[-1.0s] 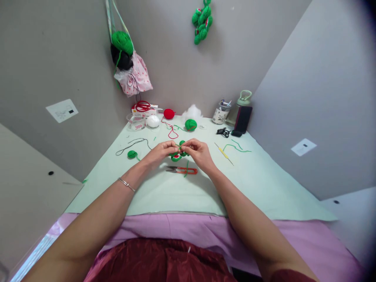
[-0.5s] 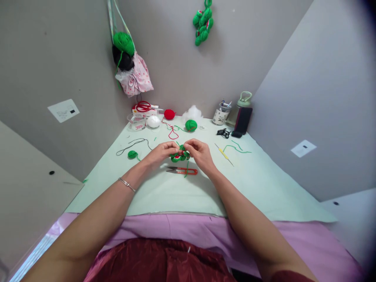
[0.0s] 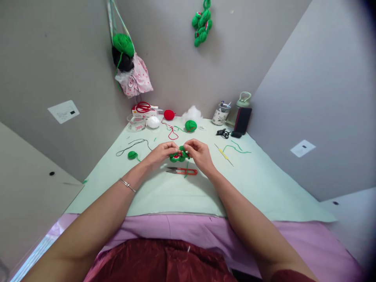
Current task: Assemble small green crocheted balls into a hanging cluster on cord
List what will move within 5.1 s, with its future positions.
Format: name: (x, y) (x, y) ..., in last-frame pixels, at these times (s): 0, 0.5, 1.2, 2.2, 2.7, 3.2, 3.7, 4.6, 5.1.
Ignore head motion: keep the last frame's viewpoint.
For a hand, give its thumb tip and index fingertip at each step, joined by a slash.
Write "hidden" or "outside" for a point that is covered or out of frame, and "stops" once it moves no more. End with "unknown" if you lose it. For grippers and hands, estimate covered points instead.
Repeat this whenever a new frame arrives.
green crocheted ball cluster: (180, 154) (178, 157) (178, 156) (178, 160) (180, 159) (181, 157) (186, 162) (182, 150) (182, 151)
left hand: (180, 150)/(178, 152) (181, 150)/(176, 154) (180, 150)/(175, 149) (182, 151)/(180, 152) (184, 150)/(181, 153) (184, 151)/(183, 148) (186, 156)/(184, 153) (179, 144)/(177, 145) (179, 144)/(178, 147)
right hand: (183, 146)/(184, 150) (183, 147)/(179, 148) (180, 151)/(177, 150) (184, 145)/(187, 147) (190, 141)/(192, 142) (191, 140)/(191, 141) (187, 144)/(188, 142) (188, 144)/(185, 144) (188, 145)/(185, 145)

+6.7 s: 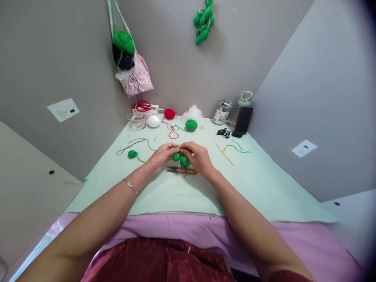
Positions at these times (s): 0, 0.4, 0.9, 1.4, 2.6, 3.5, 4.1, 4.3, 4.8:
green crocheted ball cluster: (182, 159) (180, 159) (179, 162) (183, 162) (177, 151) stops
metal yarn needle: hidden hidden hidden (185, 147) (180, 148) (178, 152) stops
left hand: (182, 150)/(180, 150) (184, 150)/(181, 151) (183, 153)/(183, 151) (186, 154)/(183, 151) (177, 144)/(174, 143) stops
right hand: (182, 149)/(179, 150) (183, 150)/(178, 154) (181, 149)/(178, 151) (186, 141)/(188, 145) (183, 150)/(182, 151) (178, 153)/(180, 155) stops

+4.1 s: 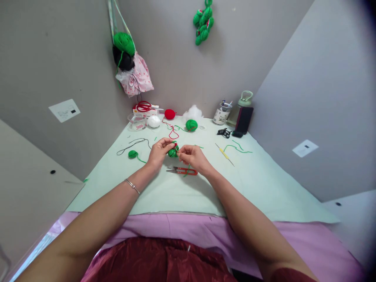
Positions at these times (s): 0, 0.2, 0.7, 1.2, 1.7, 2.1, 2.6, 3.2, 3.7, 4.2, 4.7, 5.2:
green crocheted ball cluster: (173, 150) (173, 150) (174, 151) (175, 154) (178, 153) (176, 153) (178, 159) (180, 165) (178, 166) (178, 161) (177, 158) (176, 157)
metal yarn needle: (178, 152) (178, 151) (179, 151) (179, 150) (180, 148) (181, 148) (182, 147) (185, 149) (186, 148) (189, 143) stops
left hand: (176, 145)/(173, 143) (175, 143)/(173, 142) (177, 144)/(173, 143) (179, 146)/(176, 143) (180, 145)/(178, 145) (180, 145)/(180, 145) (182, 148)/(181, 152) (187, 152)/(184, 158) (187, 154)/(183, 158) (186, 153)/(183, 154) (182, 149)/(179, 150) (181, 149)/(179, 150)
right hand: (178, 155)/(179, 156) (180, 154)/(180, 155) (180, 154)/(181, 156) (181, 153)/(181, 154) (180, 149)/(181, 150) (180, 151)/(181, 147) (185, 144)/(182, 146) (185, 145)/(186, 148) (188, 143)/(190, 145) (189, 141)/(191, 143) (189, 143)/(189, 144) (188, 143)/(188, 144)

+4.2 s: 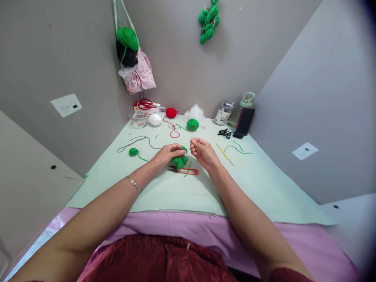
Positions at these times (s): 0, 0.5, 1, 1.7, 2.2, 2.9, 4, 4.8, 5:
green crocheted ball cluster: (180, 160) (178, 157) (177, 156) (173, 151) (173, 151) (175, 154) (177, 161) (179, 164) (176, 162)
metal yarn needle: (191, 142) (191, 142) (190, 142) (182, 148) (181, 150) (182, 147) (182, 148) (198, 145) (192, 147)
left hand: (188, 152)/(184, 153) (184, 148)/(181, 149) (183, 148)/(180, 149) (180, 145)/(178, 145) (180, 146)/(178, 146) (181, 146)/(178, 148) (184, 152)/(183, 155) (188, 156)/(184, 159) (185, 153)/(182, 155)
right hand: (191, 141)/(192, 142) (191, 142)/(190, 143) (190, 143)/(190, 143) (185, 151)/(184, 149) (185, 154)/(183, 152) (184, 150)/(183, 149) (183, 148)/(182, 149) (197, 142)/(199, 143) (191, 147)/(194, 146)

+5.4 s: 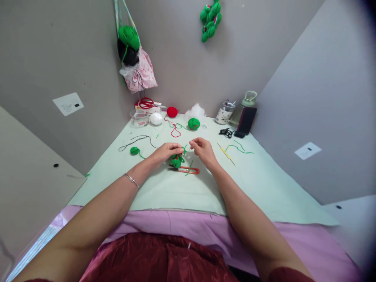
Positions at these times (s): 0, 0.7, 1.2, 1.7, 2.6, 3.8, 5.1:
green crocheted ball cluster: (177, 161) (177, 161) (172, 150) (172, 149) (174, 151) (176, 154) (164, 159)
red thread snips: (185, 170) (185, 170) (184, 169) (196, 160) (199, 145) (188, 147) (185, 171)
left hand: (186, 151)/(183, 154) (186, 152)/(184, 156) (178, 139)/(176, 141) (177, 139)/(176, 140) (178, 141)/(179, 141) (183, 145)/(182, 147) (146, 160)/(148, 158)
right hand: (190, 142)/(191, 145) (185, 145)/(188, 151) (183, 168)/(183, 165) (192, 147)/(191, 151) (197, 141)/(191, 142) (187, 147)/(185, 152) (192, 155)/(189, 156)

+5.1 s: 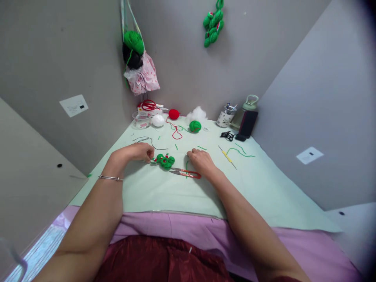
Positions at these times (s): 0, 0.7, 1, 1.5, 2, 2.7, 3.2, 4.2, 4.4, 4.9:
green crocheted ball cluster: (165, 161) (165, 159) (168, 161) (171, 162) (171, 163) (172, 164) (173, 162) (168, 160) stops
metal yarn needle: hidden hidden hidden (185, 154) (183, 153) (186, 148) (182, 148) (185, 146) (193, 144) (190, 146)
left hand: (148, 161)/(149, 160) (169, 137)/(169, 134) (177, 139)/(176, 137) (185, 148)/(181, 148) (185, 150)/(183, 153) (185, 148)/(183, 151) (184, 144)/(187, 150) (183, 148)/(186, 157) (182, 148)/(188, 155) (185, 150)/(190, 159)
right hand: (193, 157)/(190, 158) (194, 158)/(189, 161) (198, 160)/(196, 163) (191, 159)/(188, 160) (184, 156)/(184, 157) (188, 149)/(188, 151) (185, 151)/(184, 154) (186, 148)/(186, 151) (194, 142)/(193, 146) (191, 146)/(190, 148)

